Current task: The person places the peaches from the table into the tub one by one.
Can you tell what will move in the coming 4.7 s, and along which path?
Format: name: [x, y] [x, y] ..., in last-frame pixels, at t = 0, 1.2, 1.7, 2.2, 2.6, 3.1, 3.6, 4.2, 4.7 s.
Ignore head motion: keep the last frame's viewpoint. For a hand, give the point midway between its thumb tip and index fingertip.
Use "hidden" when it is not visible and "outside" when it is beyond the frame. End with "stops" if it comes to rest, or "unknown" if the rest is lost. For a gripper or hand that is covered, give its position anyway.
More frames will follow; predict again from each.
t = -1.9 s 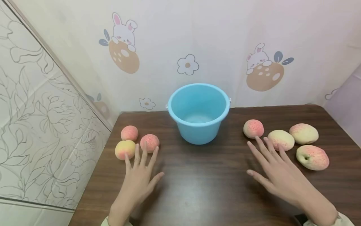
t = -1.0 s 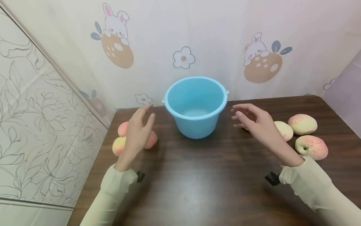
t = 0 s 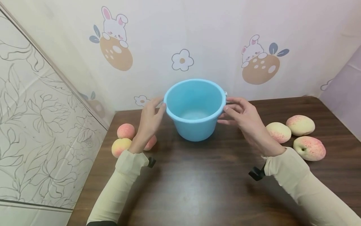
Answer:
light blue plastic tub: [195, 110] [202, 119] [202, 121] [202, 126] [203, 129] stops
pink peach: [148, 141] [148, 141] [148, 141] [148, 141] [148, 141] [149, 139] [150, 138] [150, 135] [151, 122]
left hand: [171, 100] [176, 132] [172, 135] [156, 134] [158, 135] [159, 137] [162, 135] [161, 133] [160, 120]
right hand: [230, 103] [235, 97] [234, 97] [232, 100] [231, 101] stops

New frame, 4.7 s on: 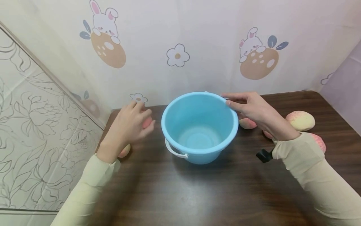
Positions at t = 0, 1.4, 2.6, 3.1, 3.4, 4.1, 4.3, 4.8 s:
pink peach: [143, 122] [183, 110] [190, 137] [186, 138] stops
left hand: [154, 119] [198, 111] [201, 140] [198, 143] [199, 145] [202, 139] [201, 132] [190, 117]

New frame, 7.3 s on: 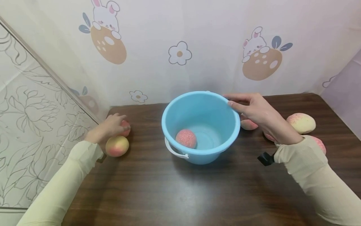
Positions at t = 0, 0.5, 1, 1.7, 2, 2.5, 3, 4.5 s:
pink peach: [122, 129] [123, 128] [123, 125] [132, 109] [137, 102] [153, 93] [166, 95] [201, 120]
left hand: [134, 123] [136, 127] [135, 125] [143, 110] [149, 102] [166, 93] [179, 94] [215, 127]

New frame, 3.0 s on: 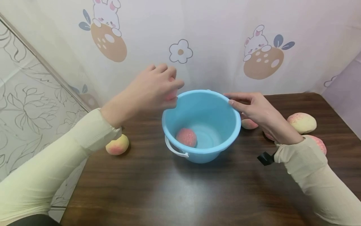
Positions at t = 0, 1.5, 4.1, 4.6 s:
pink peach: [167, 93] [202, 119] [202, 127] [201, 128]
left hand: [180, 92] [216, 126] [214, 135] [210, 133]

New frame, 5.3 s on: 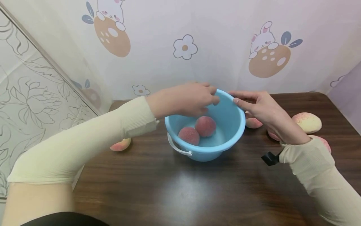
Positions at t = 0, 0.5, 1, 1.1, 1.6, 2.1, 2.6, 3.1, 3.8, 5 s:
yellow peach with a red blush: [120, 141] [120, 141] [120, 141] [120, 141] [120, 141] [120, 141] [120, 141] [121, 141] [123, 139] [141, 100]
left hand: [217, 109] [200, 93] [173, 90] [165, 91] [143, 103] [132, 122] [129, 131] [131, 131] [133, 129] [154, 99]

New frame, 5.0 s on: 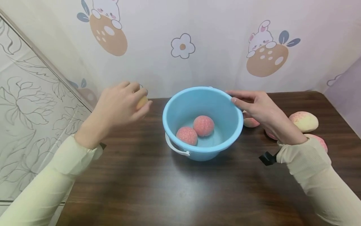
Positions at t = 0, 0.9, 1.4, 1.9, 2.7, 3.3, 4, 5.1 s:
yellow peach with a red blush: [137, 102] [173, 95] [188, 103] [195, 114] [198, 131] [199, 140] [209, 141] [209, 141]
left hand: [151, 99] [188, 96] [202, 108] [207, 118] [214, 137] [212, 138] [208, 134] [159, 102]

